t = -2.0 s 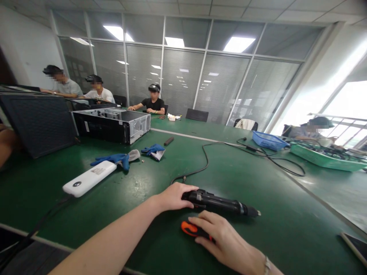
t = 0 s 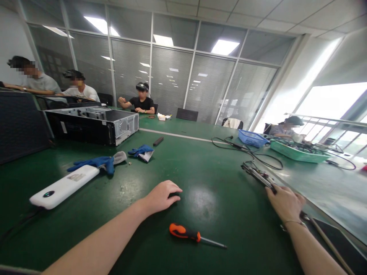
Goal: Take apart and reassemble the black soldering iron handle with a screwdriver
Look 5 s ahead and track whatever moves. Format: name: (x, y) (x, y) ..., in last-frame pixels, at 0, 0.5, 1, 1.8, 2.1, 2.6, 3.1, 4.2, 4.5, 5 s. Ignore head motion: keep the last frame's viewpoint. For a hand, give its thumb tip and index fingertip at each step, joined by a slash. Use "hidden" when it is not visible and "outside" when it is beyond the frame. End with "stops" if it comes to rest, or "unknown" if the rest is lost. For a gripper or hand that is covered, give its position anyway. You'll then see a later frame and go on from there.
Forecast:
black corded soldering iron body: (278, 191) (278, 191) (278, 191) (280, 194) (250, 184) (202, 188) (204, 189) (198, 190) stops
black handle cover shell: (257, 181) (241, 180) (197, 192) (198, 203) (199, 204) (199, 204) (200, 197) (196, 185) stops
left hand: (180, 200)/(185, 194) (180, 201)/(185, 195) (180, 204)/(184, 182) (180, 210)/(183, 196) (181, 212)/(184, 197) (181, 212)/(185, 196) (181, 201)/(187, 188) (179, 188)/(184, 177) stops

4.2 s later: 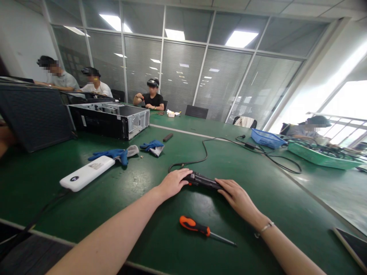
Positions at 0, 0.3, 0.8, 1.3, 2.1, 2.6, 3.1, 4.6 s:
orange and black screwdriver: (203, 230) (203, 230) (203, 230) (203, 230) (203, 230) (196, 223) (215, 180) (206, 183)
left hand: (188, 183)/(193, 172) (188, 183)/(192, 172) (189, 184)/(194, 173) (189, 187)/(193, 176) (189, 190)/(193, 179) stops
right hand: (220, 190)/(214, 180) (220, 189)/(214, 180) (221, 191)/(215, 181) (220, 192)/(215, 183) (221, 195)/(216, 184) (196, 235)/(192, 221) (213, 185)/(226, 169) (207, 190)/(208, 177)

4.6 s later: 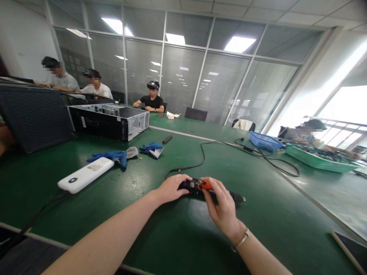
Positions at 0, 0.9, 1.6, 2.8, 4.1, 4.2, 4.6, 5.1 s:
orange and black screwdriver: (205, 186) (204, 187) (213, 189) (216, 179) (218, 178) (217, 176) stops
black corded soldering iron body: (210, 192) (210, 193) (218, 202) stops
black handle cover shell: (199, 188) (198, 188) (206, 198) stops
left hand: (189, 193)/(193, 181) (192, 196)/(193, 181) (194, 210)/(197, 191) stops
right hand: (206, 192)/(207, 179) (204, 192)/(207, 177) (210, 195)/(216, 175) (214, 182)/(225, 164) (213, 180)/(227, 164) (216, 180)/(226, 163) (218, 177)/(228, 162) (215, 178)/(229, 160)

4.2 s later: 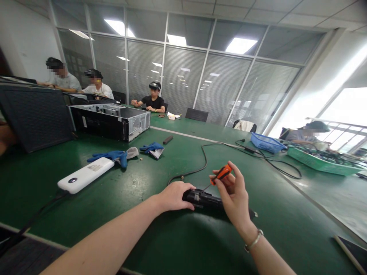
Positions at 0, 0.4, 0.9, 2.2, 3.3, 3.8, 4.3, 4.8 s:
orange and black screwdriver: (218, 177) (220, 176) (221, 176) (205, 182) (190, 184) (190, 191) (189, 186) (189, 188)
black handle cover shell: (209, 199) (209, 200) (209, 200) (202, 198) (199, 196) stops
left hand: (195, 213)/(196, 191) (194, 212)/(197, 191) (194, 213)/(197, 191) (192, 206)/(195, 193) (191, 201)/(192, 196) stops
right hand: (217, 181)/(227, 164) (220, 179)/(230, 163) (216, 180)/(231, 162) (206, 189)/(215, 173) (191, 193)/(188, 177) (190, 193)/(188, 182) stops

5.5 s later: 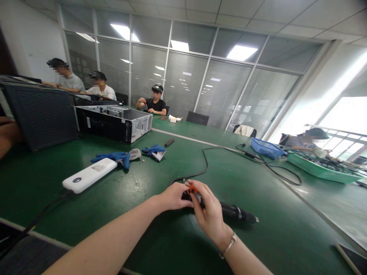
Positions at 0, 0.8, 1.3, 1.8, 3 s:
orange and black screwdriver: (192, 190) (192, 187) (193, 189) (190, 193) (198, 228)
black handle cover shell: (201, 200) (202, 199) (202, 199) (218, 205) (211, 203)
right hand: (194, 197)/(192, 183) (195, 195)/(193, 183) (194, 196)/(193, 184) (192, 197)/(189, 183) (200, 231)/(190, 218)

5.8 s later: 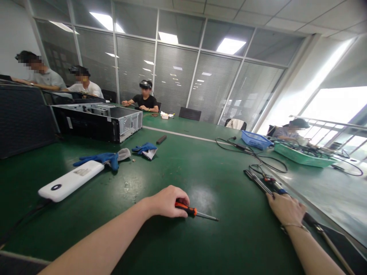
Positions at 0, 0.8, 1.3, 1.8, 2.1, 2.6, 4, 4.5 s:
black corded soldering iron body: (290, 201) (290, 201) (293, 205) (272, 191) (223, 181) (204, 186) (197, 185) (197, 187)
black handle cover shell: (261, 184) (198, 198) (198, 201) (199, 202) (199, 202) (199, 202) (194, 181) (194, 183)
left hand: (188, 220)/(189, 208) (182, 202)/(186, 183) (182, 201)/(186, 194) (183, 202)/(186, 194) (183, 202)/(186, 195) (183, 204)/(186, 192) (176, 181)/(182, 173) (177, 184)/(182, 175)
right hand: (267, 193)/(271, 199) (210, 205)/(205, 197) (269, 189)/(278, 186) (276, 197)/(278, 198) (231, 188)/(227, 180) (212, 193)/(205, 183) (208, 190)/(201, 181) (206, 192)/(203, 183)

